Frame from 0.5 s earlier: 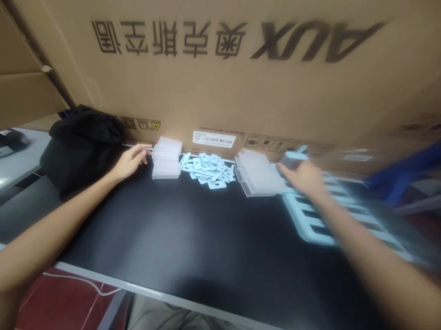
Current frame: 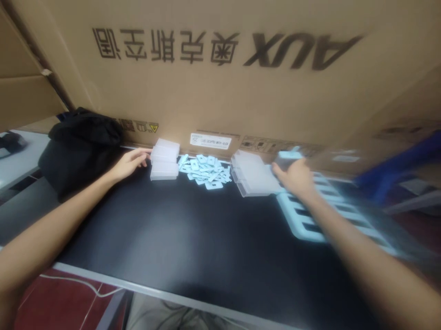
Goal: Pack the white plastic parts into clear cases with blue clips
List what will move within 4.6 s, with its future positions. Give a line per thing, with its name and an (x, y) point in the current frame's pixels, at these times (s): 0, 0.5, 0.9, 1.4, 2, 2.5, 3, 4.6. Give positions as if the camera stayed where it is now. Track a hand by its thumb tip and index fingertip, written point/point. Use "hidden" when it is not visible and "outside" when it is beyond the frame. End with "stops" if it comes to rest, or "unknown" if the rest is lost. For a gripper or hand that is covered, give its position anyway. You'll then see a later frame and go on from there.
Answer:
clear case with blue clip: (288, 161) (265, 155) (240, 149) (224, 153) (170, 159) hidden hidden hidden
stack of clear plastic cases: (254, 175) (254, 175) (254, 175) (254, 175) (254, 175) (254, 175) (255, 175) (230, 177)
left hand: (148, 155)/(153, 152) (144, 151)/(150, 149) (144, 150)/(150, 151) (147, 154)/(152, 153) (149, 158)/(151, 155) (137, 152)/(145, 143) (161, 185)/(163, 151) (194, 197)/(201, 185)

